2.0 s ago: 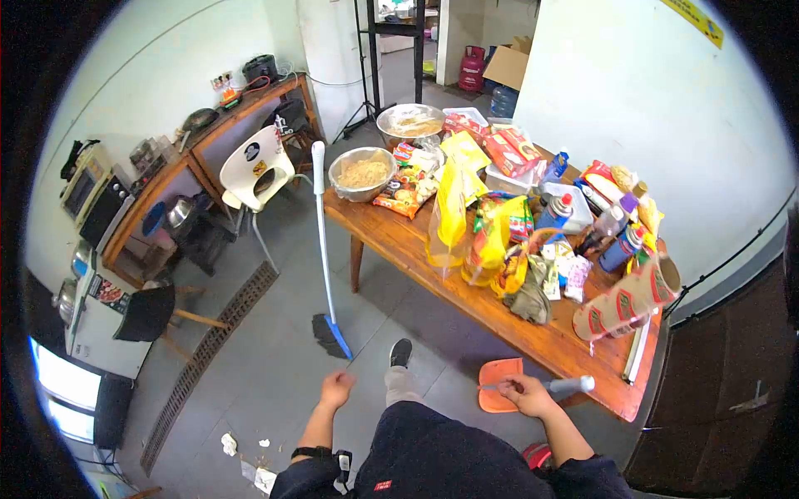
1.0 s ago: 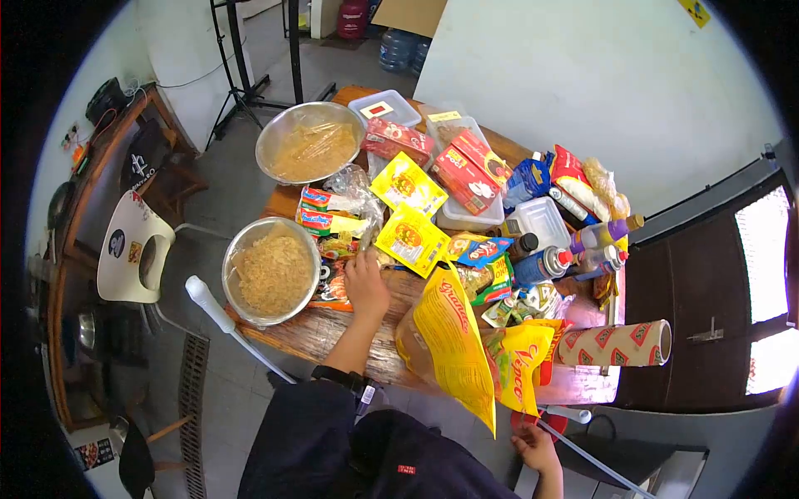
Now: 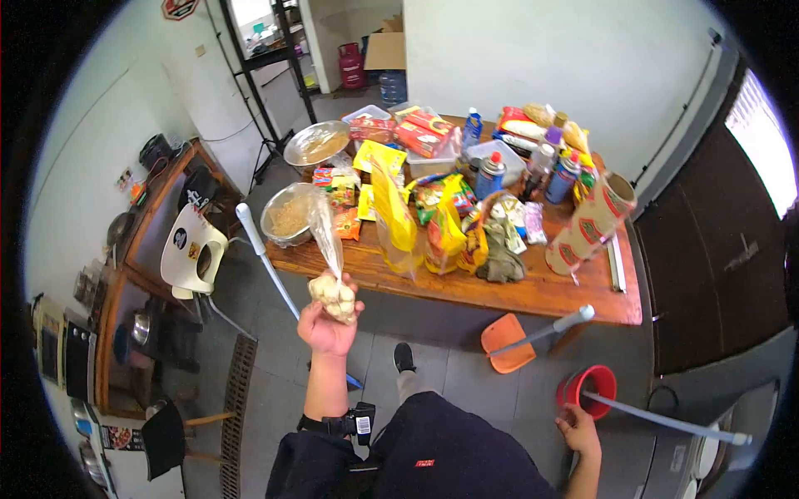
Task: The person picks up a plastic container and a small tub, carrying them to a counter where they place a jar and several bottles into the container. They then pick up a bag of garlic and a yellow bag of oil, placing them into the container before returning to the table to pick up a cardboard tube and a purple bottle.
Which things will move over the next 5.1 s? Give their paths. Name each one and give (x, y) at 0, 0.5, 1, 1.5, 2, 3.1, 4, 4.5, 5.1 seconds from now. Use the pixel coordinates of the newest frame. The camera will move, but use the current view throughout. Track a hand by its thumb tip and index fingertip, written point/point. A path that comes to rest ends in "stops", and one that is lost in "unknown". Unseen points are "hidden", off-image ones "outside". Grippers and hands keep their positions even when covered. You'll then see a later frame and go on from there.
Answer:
clear plastic bag of peeled garlic: (332, 297) (592, 440) (631, 486) outside outside hidden hidden hidden hidden
left hand: (320, 301)/(331, 269) (602, 453)/(611, 441) (639, 479)/(639, 480) outside outside unknown
right hand: (558, 424)/(566, 408) (611, 465)/(636, 451) (651, 498)/(658, 496) outside outside unknown

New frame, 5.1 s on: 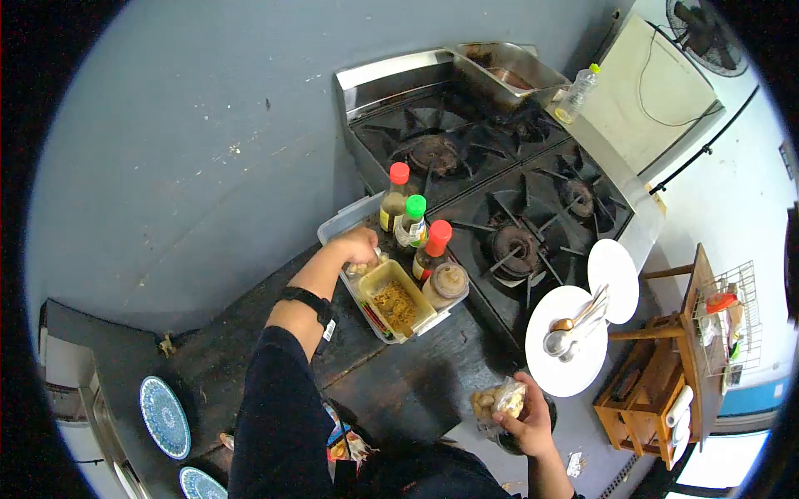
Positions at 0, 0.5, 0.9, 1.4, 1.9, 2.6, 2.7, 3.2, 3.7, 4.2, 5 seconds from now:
clear plastic bag of peeled garlic: (498, 400) (492, 399) (493, 404) (384, 290) (346, 238) hidden hidden hidden (383, 254) (383, 254) hidden
small knotted bag of garlic cloves: (360, 264) (414, 261) (414, 271) (407, 266) (407, 266) (407, 266) (407, 266) (407, 266) (407, 266) (407, 266) hidden
left hand: (371, 265)/(371, 249) (404, 258)/(411, 244) (403, 274)/(414, 256) (357, 275)/(350, 243) (296, 332)/(284, 311) (285, 345)/(273, 326) (285, 345)/(274, 326) (278, 368)/(265, 346) (305, 429)/(302, 424) (368, 481)/(367, 477) outside
right hand: (494, 418)/(517, 376) (488, 419)/(510, 375) (488, 424)/(512, 375) (411, 306)/(406, 234) (360, 239)/(352, 217) (389, 258)/(387, 255) (386, 259)/(383, 253) (340, 267)/(326, 249) (600, 402)/(598, 397) (512, 452)/(506, 448) outside

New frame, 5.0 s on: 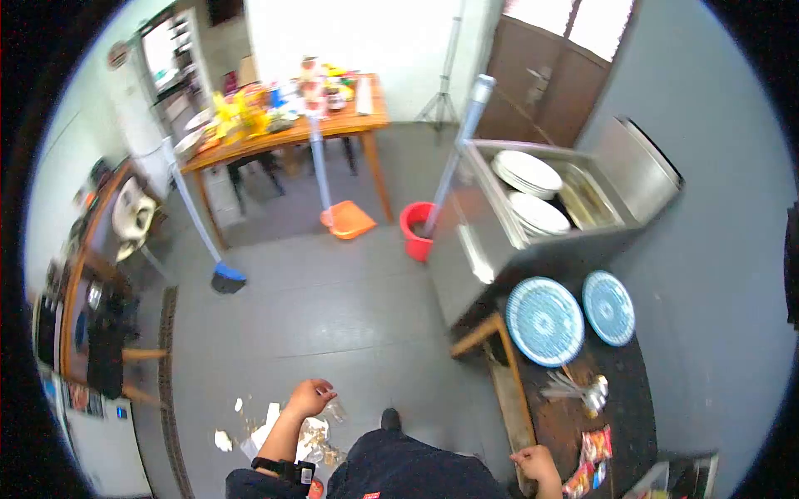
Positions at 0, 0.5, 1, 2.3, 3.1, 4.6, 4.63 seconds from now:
clear plastic bag of yellowish cloves: hidden hidden hidden (209, 101) (208, 108) (216, 83) (219, 83)
left hand: (338, 397)/(331, 394) (294, 418)/(294, 416) (265, 315)/(264, 322) (225, 131)/(216, 124) (219, 119)/(217, 124) (223, 107)/(225, 108) (227, 110)/(230, 110)
right hand: (512, 459)/(516, 459) (463, 371)/(461, 377) (419, 255)/(417, 255) (261, 117)/(267, 110) (259, 119)/(264, 112) (239, 100)/(241, 84) (238, 102)/(238, 86)

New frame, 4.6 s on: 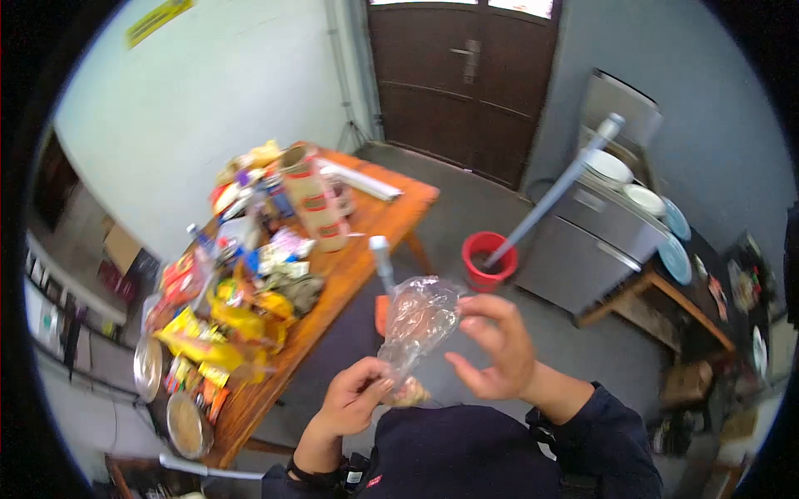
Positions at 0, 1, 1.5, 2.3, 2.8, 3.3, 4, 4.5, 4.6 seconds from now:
clear plastic bag of yellowish cloves: (404, 380) (724, 289) (758, 328) (768, 290) (754, 260) (741, 272) stops
left hand: (386, 384)/(392, 378) (699, 305)/(700, 293) (729, 353)/(730, 348) (750, 311)/(749, 304) (737, 275)/(735, 269) (730, 267)/(728, 261) stops
right hand: (455, 351)/(456, 323) (689, 317)/(690, 311) (733, 350)/(737, 345) (756, 313)/(755, 313) (751, 269)/(751, 268) (735, 280)/(735, 278) stops

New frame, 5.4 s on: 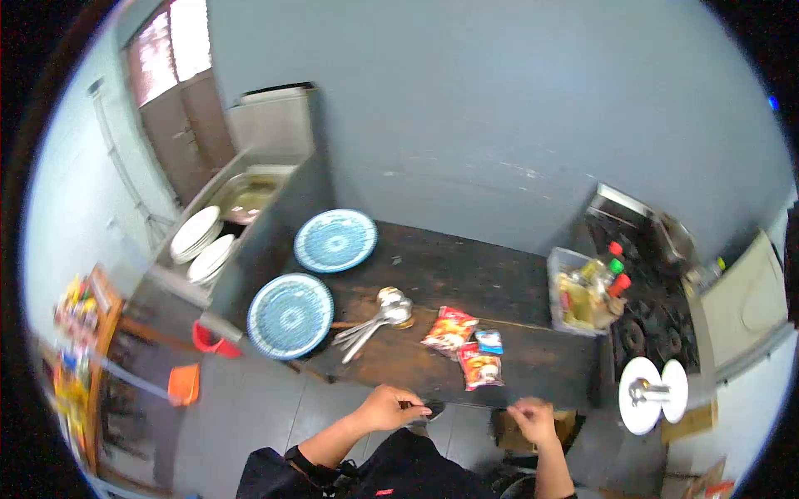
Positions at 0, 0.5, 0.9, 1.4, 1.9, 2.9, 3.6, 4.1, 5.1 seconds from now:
left hand: (423, 414)/(420, 407) (266, 483)/(256, 481) outside outside outside unknown
right hand: (513, 409)/(517, 412) (465, 455)/(464, 454) (382, 415)/(385, 415) (222, 404)/(225, 402) (194, 367)/(197, 364) (75, 383)/(76, 381) (80, 379)/(81, 376) (85, 384)/(86, 380) (101, 452)/(102, 442)

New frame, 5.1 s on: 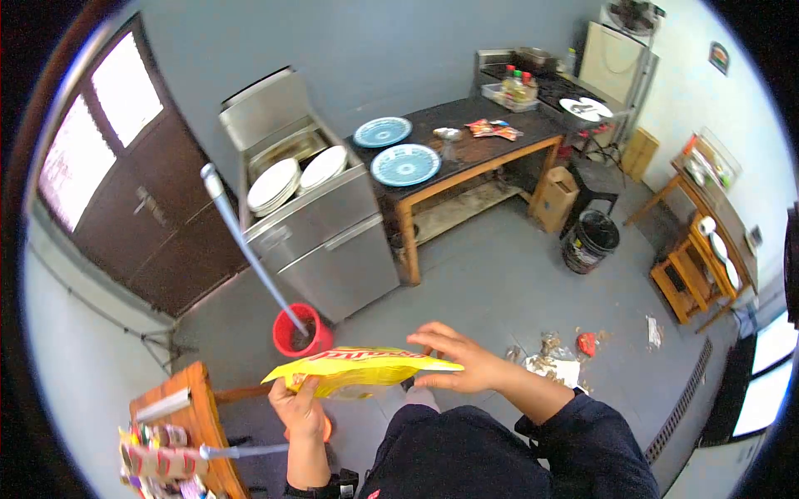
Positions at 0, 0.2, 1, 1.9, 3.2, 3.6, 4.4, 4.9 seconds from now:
large yellow cooking oil pouch: (358, 371) (435, 294) (520, 116) (464, 68) (491, 70) (487, 68) (482, 66) hidden
left hand: (315, 378)/(303, 371) (399, 283)/(392, 275) (468, 138)/(457, 131) (455, 99)/(446, 101) (461, 100)/(454, 102) (462, 103)/(456, 105) (470, 132)/(469, 132) (483, 290)/(489, 302)
right hand: (423, 379)/(413, 345) (484, 304)/(479, 286) (546, 110)/(550, 116) (474, 65)/(475, 67) (502, 68)/(503, 69) (494, 75)/(499, 73) (489, 97)/(491, 99) (451, 152)/(452, 153)

